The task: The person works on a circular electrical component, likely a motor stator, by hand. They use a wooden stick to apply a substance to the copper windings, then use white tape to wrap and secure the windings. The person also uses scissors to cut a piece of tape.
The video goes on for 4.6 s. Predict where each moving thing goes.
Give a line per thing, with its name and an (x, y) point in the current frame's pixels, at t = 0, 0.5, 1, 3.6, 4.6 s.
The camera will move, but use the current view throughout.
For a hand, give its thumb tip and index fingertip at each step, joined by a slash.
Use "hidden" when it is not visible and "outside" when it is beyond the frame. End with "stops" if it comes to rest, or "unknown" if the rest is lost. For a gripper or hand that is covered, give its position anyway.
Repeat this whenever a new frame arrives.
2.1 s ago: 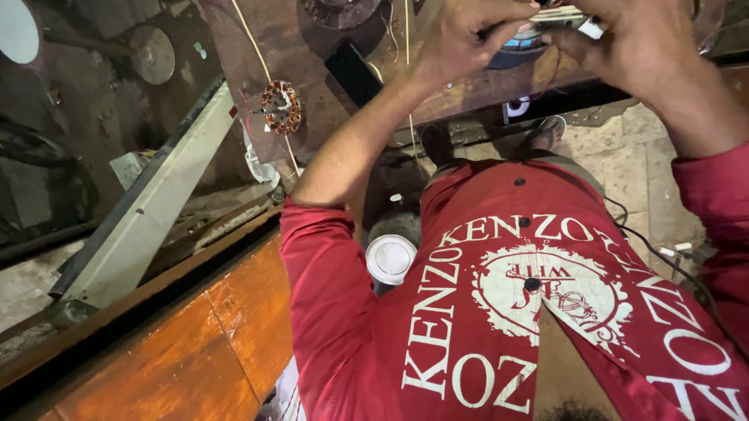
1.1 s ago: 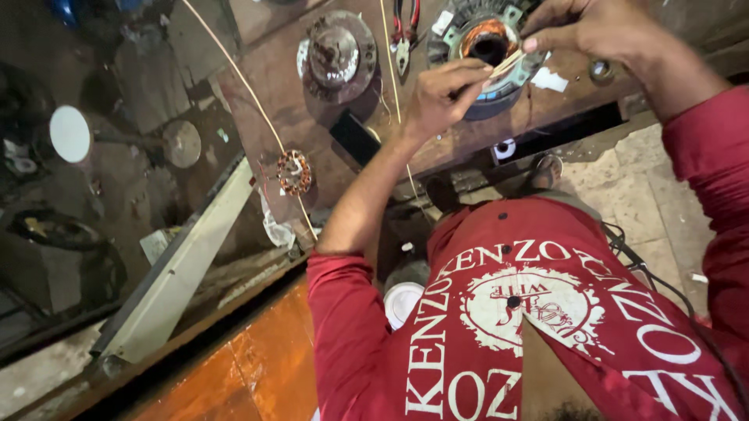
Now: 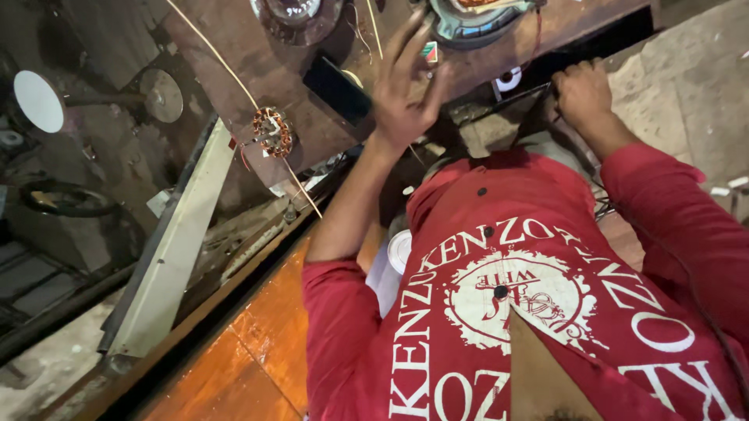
black smartphone: (337, 89) (337, 89) (337, 89) (337, 89) (339, 105)
wooden workbench drawer: (570, 56) (612, 82) (598, 82) (593, 101) (552, 113)
left hand: (445, 65)/(422, 30) (467, 126)/(457, 104) (473, 153)/(456, 139) (518, 215)/(513, 210) (364, 126)/(319, 154)
right hand: (554, 102)/(562, 86) (600, 135)/(603, 121) (593, 148)/(592, 132) (543, 42)/(546, 23) (535, 148)/(536, 134)

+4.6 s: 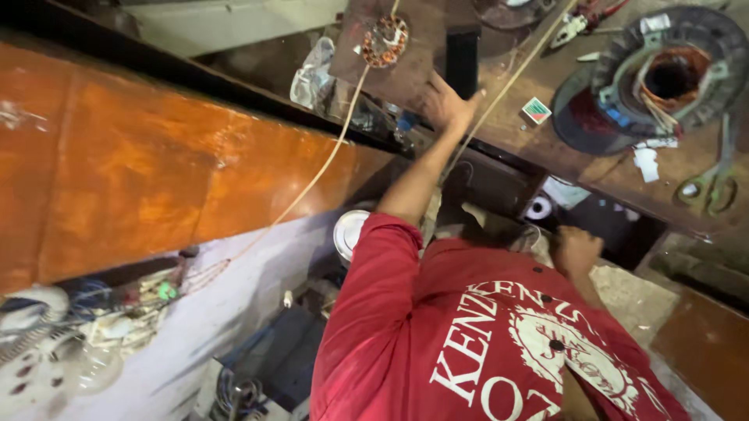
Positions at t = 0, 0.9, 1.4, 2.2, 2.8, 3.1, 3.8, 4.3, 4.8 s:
masking tape roll with red core: (467, 67) (467, 67) (467, 67) (497, 109) (539, 115) (548, 118) (547, 117) (547, 112) (541, 114)
black smartphone: (461, 63) (450, 24) outside (458, 12) outside stops
wooden workbench drawer: (591, 222) (579, 160) (624, 183) stops
left hand: (482, 90)/(429, 69) (472, 72)/(434, 38) (446, 30)/outside (466, 56)/(442, 14) (537, 115)/(547, 27) (546, 125)/(553, 31) (544, 117)/(558, 37) (546, 119)/(562, 21) (543, 121)/(557, 24)
right hand: (548, 235)/(558, 227) (490, 125)/(498, 112) (465, 85)/(463, 52) (490, 108)/(495, 92) (560, 110)/(563, 89) (565, 113)/(567, 101) (564, 115)/(567, 98) (568, 101)/(588, 79) (574, 100)/(581, 99)

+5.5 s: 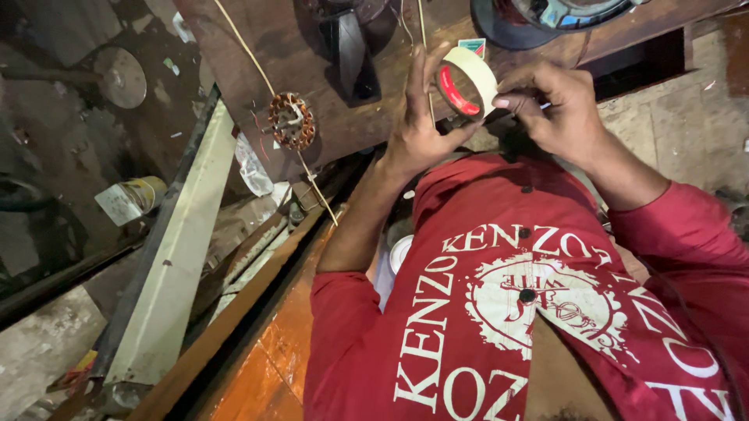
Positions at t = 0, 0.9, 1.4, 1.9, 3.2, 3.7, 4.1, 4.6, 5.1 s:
masking tape roll with red core: (467, 84) (418, 105) (408, 120) (408, 107) (456, 105) (462, 93) (510, 7) outside outside
strip of white tape: hidden hidden hidden hidden (440, 143) (445, 129) (417, 113) (353, 104) (312, 27)
left hand: (481, 123)/(415, 49) (453, 142)/(403, 62) (439, 156)/(378, 91) (426, 140)/(341, 108) (427, 148)/(423, 148) (454, 121)/(434, 139) (415, 117)/(396, 105) (374, 101)/(340, 70) (309, 38)/(307, 22)
right hand: (500, 98)/(507, 88) (484, 118)/(486, 103) (482, 135)/(474, 113) (426, 124)/(436, 104) (452, 134)/(444, 115) (464, 124)/(467, 108) (483, 56)/(474, 37) (383, 86)/(376, 55) (354, 23)/(353, 16)

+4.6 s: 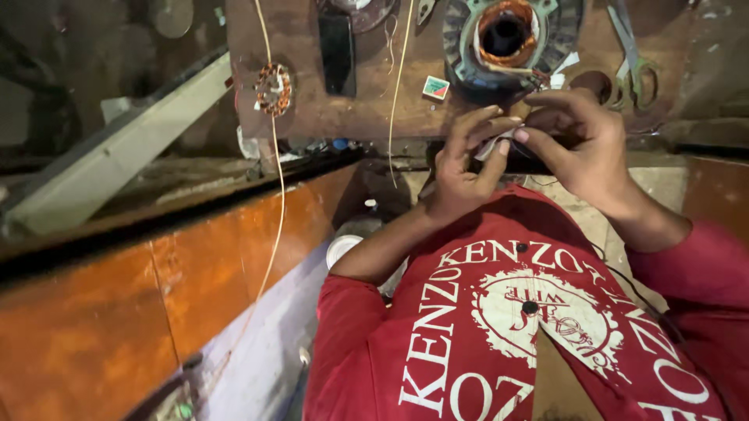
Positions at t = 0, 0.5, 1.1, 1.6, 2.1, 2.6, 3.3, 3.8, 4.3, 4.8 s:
masking tape roll with red core: (592, 89) (592, 89) (592, 89) (592, 89) (592, 89) (592, 89) (592, 89) (592, 89) (583, 93) (605, 124)
strip of white tape: (496, 141) (496, 64) outside outside outside outside outside outside stops
left hand: (505, 146)/(489, 105) (472, 63)/(476, 48) outside outside outside (497, 1)/outside (505, 3)/(484, 20) (438, 92)/(437, 113) (563, 118)/(564, 79) (586, 120)/(580, 110)
right hand: (521, 135)/(528, 104) (521, 68)/(523, 61) outside outside outside outside (532, 12)/outside (631, 73)/(639, 41) (575, 118)/(585, 95) (597, 127)/(608, 114)

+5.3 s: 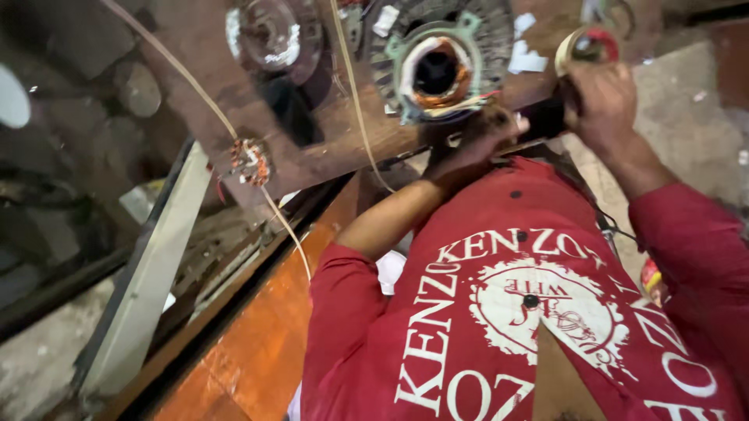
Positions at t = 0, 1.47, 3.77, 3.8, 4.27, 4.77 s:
strip of white tape: (518, 120) (467, 18) (480, 36) (480, 37) (480, 39) (400, 66)
left hand: (522, 119)/(519, 126) outside/(433, 2) (437, 33)/(435, 31) (437, 33)/(435, 31) (428, 37)/(426, 38) (437, 48)/(416, 26)
right hand: (563, 87)/(564, 69) (468, 17)/(457, 18) (475, 49)/(477, 43) (475, 48)/(477, 43) (465, 53)/(476, 46) (575, 79)/(572, 43)

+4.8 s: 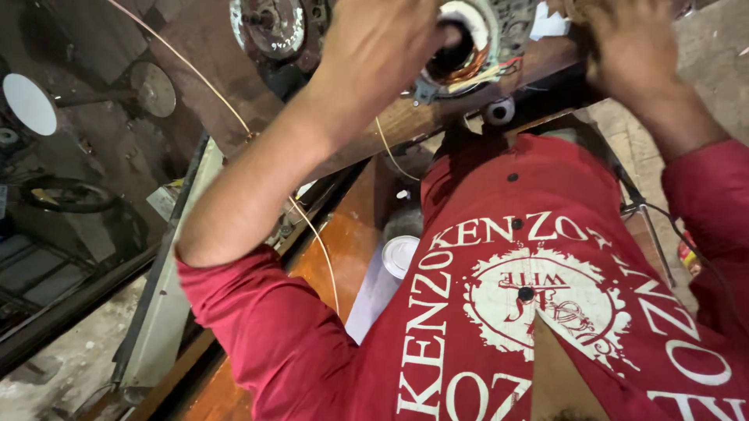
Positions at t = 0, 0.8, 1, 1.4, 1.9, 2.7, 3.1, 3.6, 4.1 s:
masking tape roll with red core: hidden (594, 38) (590, 25) outside outside outside outside hidden hidden
strip of white tape: hidden hidden (585, 73) (518, 100) (426, 193) (378, 174) (371, 145) (356, 148) (349, 145)
left hand: (454, 32)/(430, 11) (584, 84)/(576, 81) (581, 83)/(563, 84) (526, 99)/(512, 104) (419, 211)/(415, 202) (362, 195)/(365, 177) (375, 159)/(357, 163) (355, 160)/(341, 161) (348, 158)/(337, 159)
right hand: (596, 48)/(591, 10) (612, 80)/(602, 39) (599, 64)/(594, 40) (567, 71)/(564, 68) (481, 129)/(478, 97) (400, 177)/(399, 142) (381, 141)/(380, 136) (365, 132)/(357, 131) (361, 131)/(359, 125)

